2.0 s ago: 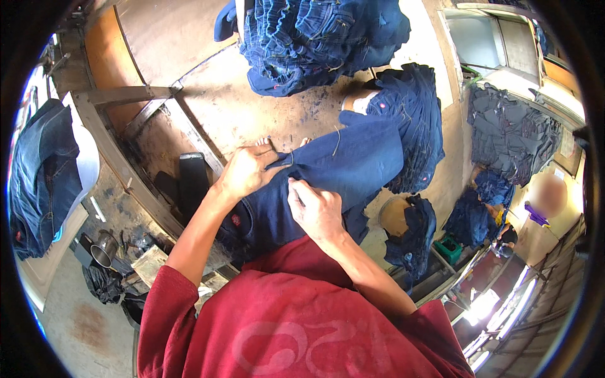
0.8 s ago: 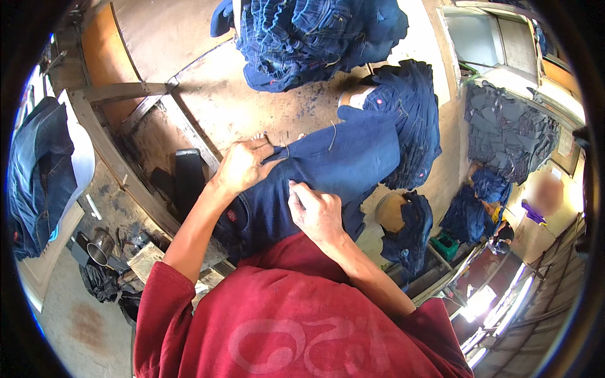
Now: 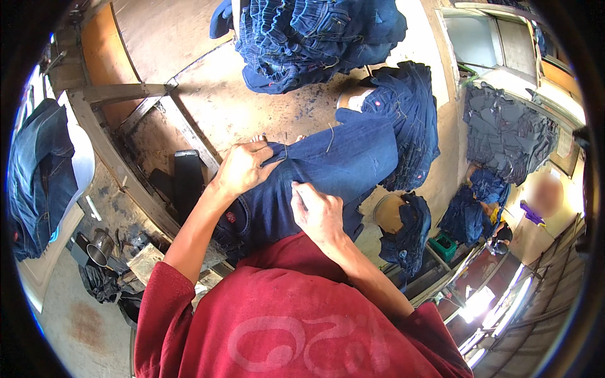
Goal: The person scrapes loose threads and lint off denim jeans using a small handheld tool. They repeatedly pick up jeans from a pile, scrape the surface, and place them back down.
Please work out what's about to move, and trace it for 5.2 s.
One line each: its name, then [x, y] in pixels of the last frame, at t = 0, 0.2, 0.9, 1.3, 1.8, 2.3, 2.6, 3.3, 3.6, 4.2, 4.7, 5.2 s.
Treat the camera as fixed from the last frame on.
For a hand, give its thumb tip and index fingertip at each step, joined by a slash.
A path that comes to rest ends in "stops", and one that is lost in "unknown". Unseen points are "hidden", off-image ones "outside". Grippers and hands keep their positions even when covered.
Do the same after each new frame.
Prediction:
blue denim jeans: [312, 176] [312, 177] [312, 175] [311, 174] [311, 175] [297, 184] [300, 194] [305, 192] [300, 193] [302, 193] [304, 194] [307, 200]
small handheld scraper: [294, 185] [295, 190] [296, 187] [291, 186] [291, 188] [346, 177] [343, 186] [339, 195] [334, 196] [332, 197] [334, 199] [338, 248]
left hand: [276, 164]/[269, 156] [275, 164]/[269, 157] [277, 164]/[269, 157] [277, 163]/[269, 158] [277, 160]/[267, 153] [240, 238]/[214, 238] [261, 247]/[264, 226] [287, 248]/[289, 230] [285, 253]/[287, 234] [282, 254]/[285, 241] [284, 256]/[283, 232] [285, 262]/[285, 237]
right hand: [296, 194]/[297, 193] [297, 194]/[298, 194] [297, 195]/[298, 192] [294, 194]/[295, 193] [293, 196]/[295, 193] [338, 179]/[345, 173] [330, 184]/[340, 187] [322, 195]/[322, 194] [317, 198]/[317, 196] [315, 198]/[318, 198] [315, 198]/[314, 199] [336, 252]/[343, 245]

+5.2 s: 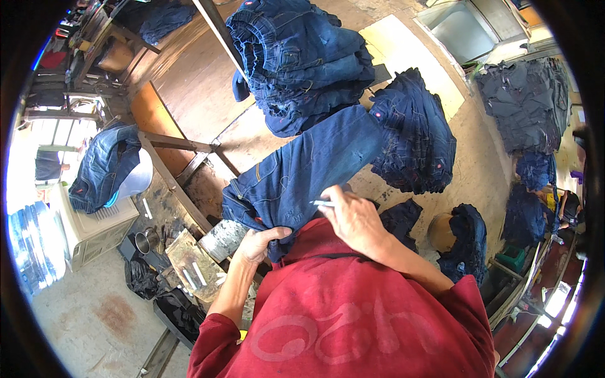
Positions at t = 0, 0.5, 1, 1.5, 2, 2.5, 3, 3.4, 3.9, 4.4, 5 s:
blue denim jeans: [298, 176] [297, 174] [293, 176] [292, 178] [291, 176] [297, 174] [310, 163] [307, 168] stops
small handheld scraper: [322, 203] [316, 209] [298, 210] [303, 206] [296, 200] [342, 135] [354, 154] [364, 145] [364, 154] [365, 158] [364, 162]
left hand: [287, 233]/[287, 213] [288, 233]/[290, 213] [283, 227]/[279, 206] [284, 232]/[281, 206] [279, 228]/[278, 206] [242, 212]/[235, 208] [324, 170]/[318, 167] [349, 170]/[333, 162] [349, 164]/[349, 168] [342, 166]/[345, 173] [342, 172]/[343, 178]
right hand: [322, 207]/[326, 200] [312, 215]/[318, 216] [298, 212]/[308, 212] [299, 210]/[308, 212] [300, 207]/[299, 199] [338, 143]/[342, 137] [353, 153]/[354, 147] [361, 147]/[357, 143] [355, 154]/[368, 160] [357, 159]/[368, 163] [356, 163]/[364, 165]

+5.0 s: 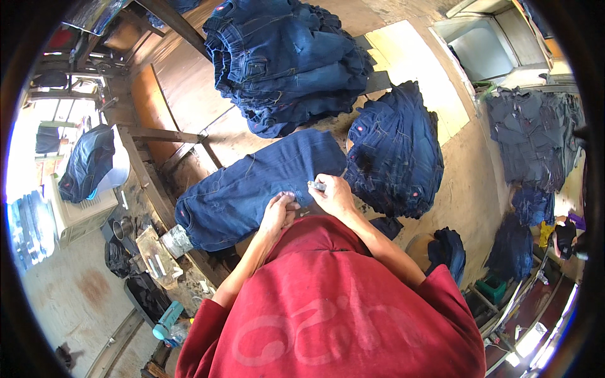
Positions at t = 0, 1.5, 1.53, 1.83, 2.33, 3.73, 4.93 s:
blue denim jeans: [259, 187] [303, 159] [309, 153] [289, 144] [267, 184] [253, 189] [255, 185]
small handheld scraper: [318, 186] [354, 207] [344, 207] [300, 196] [295, 188] [250, 184] [255, 187]
left hand: [292, 194]/[293, 200] [306, 169]/[311, 166] [304, 153]/[312, 149] [233, 145]/[250, 135] [258, 246]/[260, 233] [262, 135]/[252, 146] [260, 133]/[253, 145]
right hand: [308, 186]/[318, 189] [339, 193]/[351, 198] [328, 198]/[343, 198] [297, 202]/[304, 191] [273, 197]/[280, 195] [251, 194]/[250, 186] [257, 196]/[256, 195]

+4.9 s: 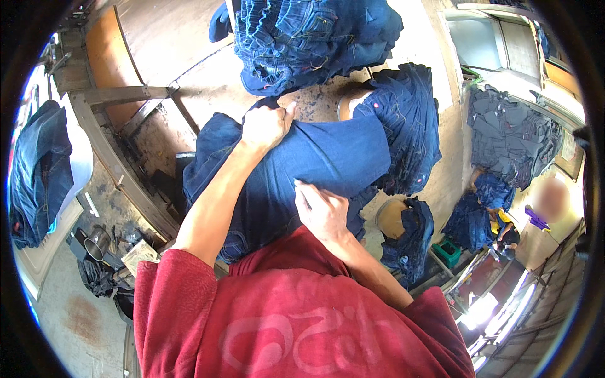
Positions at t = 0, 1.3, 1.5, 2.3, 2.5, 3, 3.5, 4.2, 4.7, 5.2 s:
blue denim jeans: [284, 173] [282, 171] [281, 168] [277, 167] [278, 166] [276, 164] [277, 164] [283, 168] [272, 166] [314, 142]
small handheld scraper: [298, 183] [301, 186] [317, 177] [340, 188] [341, 189] [341, 189] [336, 192] [372, 170] [391, 158] [445, 143]
left hand: [295, 107]/[278, 118] [278, 204]/[274, 197] [273, 202]/[270, 197] [301, 212]/[304, 217] [302, 214]/[306, 219] [292, 222]/[297, 221] [301, 218]/[302, 223] [298, 248]/[293, 196] [185, 184]/[174, 188] [271, 169]/[271, 156]
right hand: [301, 194]/[301, 193] [299, 186]/[305, 180] [312, 177]/[319, 178] [319, 193]/[321, 191] [320, 194]/[322, 194] [319, 195]/[322, 194] [318, 198]/[322, 197] [335, 219]/[338, 218] [384, 151]/[379, 153] [435, 125]/[436, 136]

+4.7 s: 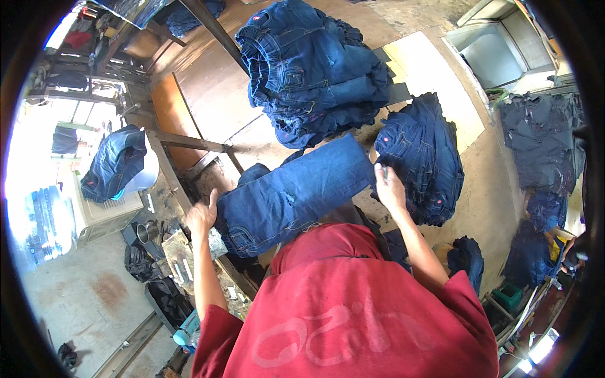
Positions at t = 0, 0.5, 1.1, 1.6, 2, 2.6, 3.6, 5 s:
blue denim jeans: [291, 196] [329, 173] [451, 24] [311, 60] [319, 57] [309, 72] stops
blue denim jeans: [433, 156] [433, 156] [433, 156] [433, 156] [437, 165] [438, 161] [289, 200] [315, 179]
small handheld scraper: [385, 173] [450, 152] [567, 95] [449, 180] [459, 202] [460, 193] [387, 191] [279, 200]
left hand: [219, 197]/[212, 201] [269, 179]/[273, 173] outside [259, 86]/[252, 60] [284, 85]/[278, 68] [430, 214]/[426, 214] [213, 210]/[217, 204] [374, 194]/[364, 189]
right hand: [372, 165]/[376, 172] [434, 138]/[438, 148] unknown

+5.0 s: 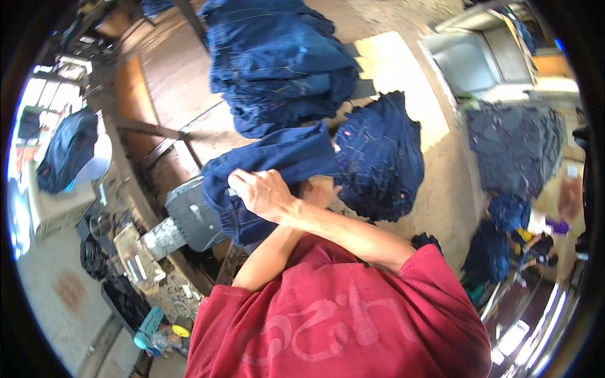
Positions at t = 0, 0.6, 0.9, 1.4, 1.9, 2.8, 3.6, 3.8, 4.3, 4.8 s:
blue denim jeans: [271, 170] [251, 186] [264, 183] [248, 179] [251, 180] [252, 177] [252, 176] [253, 176] [249, 189] [235, 188]
small handheld scraper: [232, 192] [374, 163] [295, 182] [272, 155] [275, 161] [282, 167] [283, 162] [291, 166] [359, 155] [283, 166]
left hand: [333, 188]/[323, 183] [228, 208]/[205, 179] [276, 164]/[263, 144] [273, 144]/[266, 142] [274, 145]/[266, 144] [275, 143]/[266, 144] [275, 143]/[266, 145] [272, 142]/[262, 143] [206, 201]/[197, 184] [219, 174]/[212, 168]
right hand: [240, 190]/[241, 185] [373, 162]/[373, 164] [297, 187]/[299, 174] [274, 166]/[273, 160] [279, 169]/[278, 166] [282, 171]/[283, 171] [284, 169]/[284, 165] [290, 167]/[293, 163] [346, 149]/[352, 162] [290, 173]/[292, 166]

